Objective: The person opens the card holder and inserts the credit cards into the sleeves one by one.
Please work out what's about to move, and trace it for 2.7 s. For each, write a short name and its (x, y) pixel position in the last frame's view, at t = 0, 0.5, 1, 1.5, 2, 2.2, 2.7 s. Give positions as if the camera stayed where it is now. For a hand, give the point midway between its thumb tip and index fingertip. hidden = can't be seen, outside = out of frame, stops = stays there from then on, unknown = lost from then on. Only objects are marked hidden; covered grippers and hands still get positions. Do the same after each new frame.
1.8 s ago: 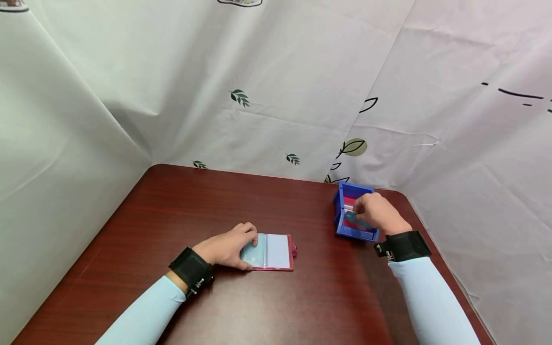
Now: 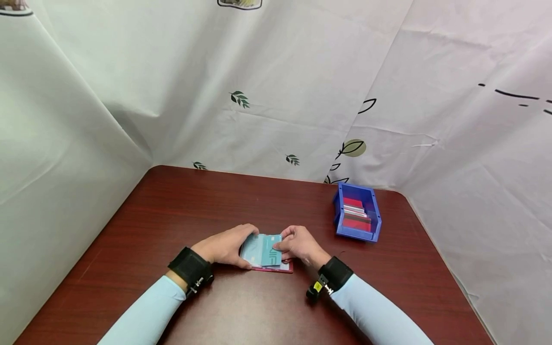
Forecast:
teal credit card: (272, 250) (272, 249) (264, 250) (257, 250) stops
right hand: (278, 246) (278, 245) (270, 245) (264, 243) (263, 239) (266, 237) (308, 204)

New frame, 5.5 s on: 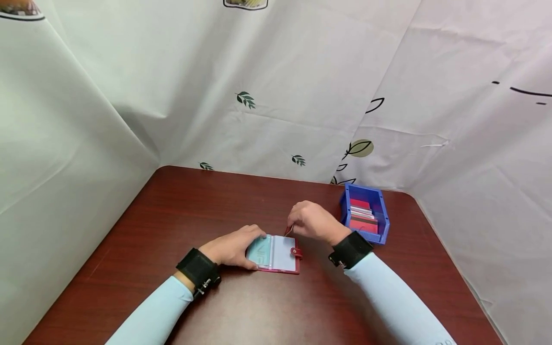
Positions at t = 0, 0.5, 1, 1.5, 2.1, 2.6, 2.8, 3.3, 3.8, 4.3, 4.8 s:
red credit card: (289, 231) (274, 246) (269, 252) (270, 254) (269, 256) (275, 256) (275, 255) (284, 257) (286, 252) stops
red credit card: (364, 226) (364, 226) (364, 226) (364, 226) (364, 226) (364, 226) (364, 226) (364, 226) (358, 224) (353, 222) (354, 222)
left hand: (265, 255) (265, 255) (264, 257) (263, 257) (264, 257) (265, 255) (265, 255) (266, 254) (284, 255) (299, 258) (297, 253)
right hand: (290, 229) (271, 249) (266, 251) (266, 252) (270, 258) (275, 258) (275, 259) (280, 251) (342, 208) (362, 217) (361, 218)

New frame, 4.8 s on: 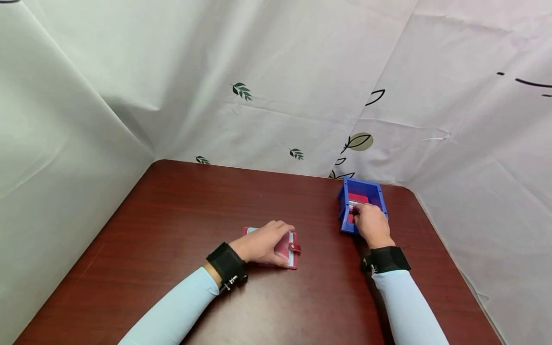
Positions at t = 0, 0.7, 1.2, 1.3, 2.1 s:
red credit card: (283, 247) (270, 242) (264, 245) (262, 245) (258, 246)
left hand: (294, 249) (277, 250) (264, 251) (262, 251) (257, 255)

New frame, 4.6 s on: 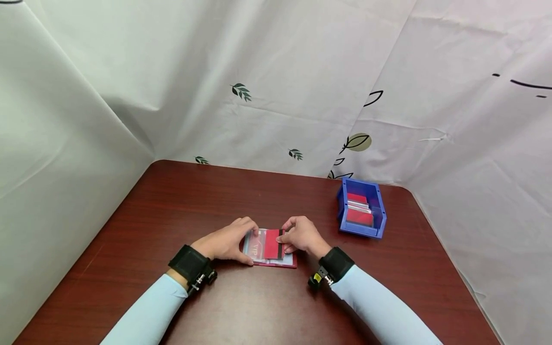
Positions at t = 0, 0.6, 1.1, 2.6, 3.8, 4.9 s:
red card holder with clear sleeves: (269, 249) (269, 249) (269, 248) (270, 247) (288, 249) (282, 250)
red credit card: (274, 244) (264, 244) (258, 243) (258, 243) hidden hidden
left hand: (257, 252) (257, 250) (257, 250) (249, 248) (298, 252) (286, 249)
right hand: (281, 238) (270, 238) (267, 236) (308, 253) (308, 253) (284, 249)

